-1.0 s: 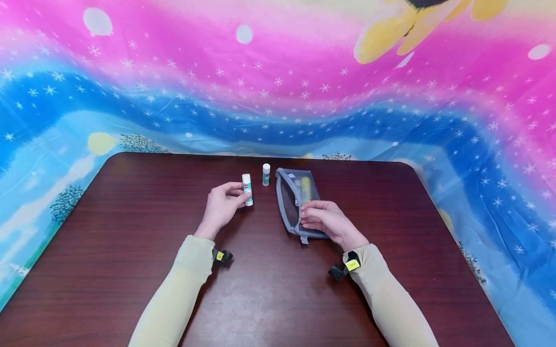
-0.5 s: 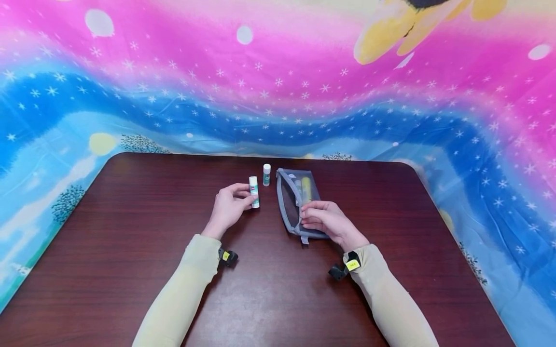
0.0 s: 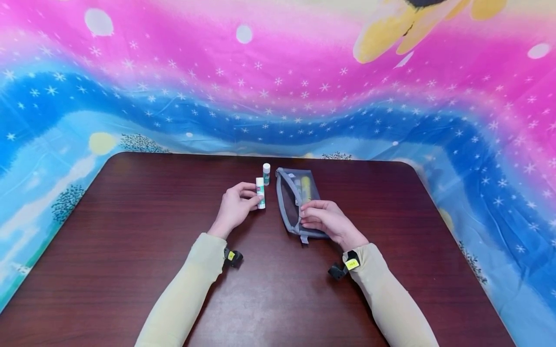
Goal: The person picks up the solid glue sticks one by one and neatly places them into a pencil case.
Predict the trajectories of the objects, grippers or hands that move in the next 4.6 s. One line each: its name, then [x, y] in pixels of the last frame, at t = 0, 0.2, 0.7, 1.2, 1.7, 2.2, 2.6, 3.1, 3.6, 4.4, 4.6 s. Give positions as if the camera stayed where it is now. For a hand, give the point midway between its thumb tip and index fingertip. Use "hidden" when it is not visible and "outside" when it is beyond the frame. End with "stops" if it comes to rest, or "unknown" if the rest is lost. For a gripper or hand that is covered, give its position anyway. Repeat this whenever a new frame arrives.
white and green glue stick: [261, 193] [263, 193] [274, 194] [279, 195] [281, 194] [291, 195] stops
left hand: [262, 192] [266, 193] [276, 193] [281, 193] [283, 193] [288, 194] [289, 194] [272, 185] [259, 177] [265, 172] [268, 172]

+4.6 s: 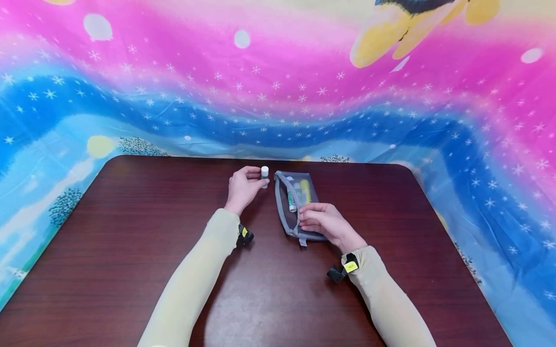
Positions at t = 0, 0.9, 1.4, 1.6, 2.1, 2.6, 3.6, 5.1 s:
white and green glue stick: [264, 177] [263, 178] [262, 179] [262, 180] [262, 183] [265, 187] [271, 190] [286, 198]

